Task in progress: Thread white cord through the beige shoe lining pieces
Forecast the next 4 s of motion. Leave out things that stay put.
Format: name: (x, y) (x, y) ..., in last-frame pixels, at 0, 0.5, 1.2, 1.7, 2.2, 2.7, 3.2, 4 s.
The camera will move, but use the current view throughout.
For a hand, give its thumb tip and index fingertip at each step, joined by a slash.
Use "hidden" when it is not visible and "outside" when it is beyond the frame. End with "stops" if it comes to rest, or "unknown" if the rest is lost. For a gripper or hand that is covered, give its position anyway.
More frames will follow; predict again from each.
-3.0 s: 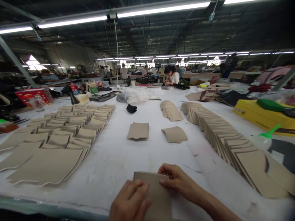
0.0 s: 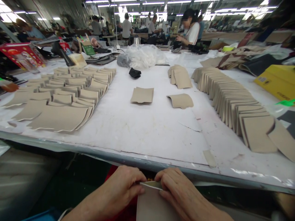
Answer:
beige shoe lining piece: (153, 205) (154, 210) (156, 214) (159, 216) (164, 219) outside stops
left hand: (143, 188)/(149, 192) (141, 190)/(146, 199) (151, 191)/(147, 203) (155, 192)/(156, 201) (158, 194)/(161, 208) (158, 197)/(165, 207) (165, 196)/(170, 207) (172, 198)/(171, 208)
right hand: (165, 191)/(159, 192) (164, 191)/(165, 198) (163, 193)/(162, 197) (164, 192)/(167, 201) (173, 201)/(173, 200) (174, 200)/(176, 202) (173, 202)/(175, 204) (177, 201)/(182, 208)

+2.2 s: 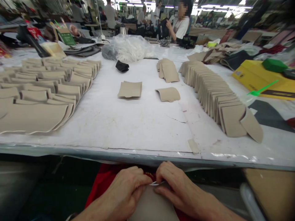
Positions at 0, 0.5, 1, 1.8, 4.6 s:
beige shoe lining piece: (152, 206) (155, 208) (158, 209) (157, 208) (174, 90)
beige shoe lining piece: (130, 90) (130, 90) (130, 90) (130, 90) (130, 103)
left hand: (146, 185)/(149, 197) (146, 188)/(153, 195) (153, 186)/(158, 195) (159, 186)/(158, 196) (129, 108)/(133, 104)
right hand: (160, 189)/(160, 188) (161, 188)/(163, 189) (161, 189)/(162, 191) (164, 189)/(168, 194) (157, 91)/(157, 92)

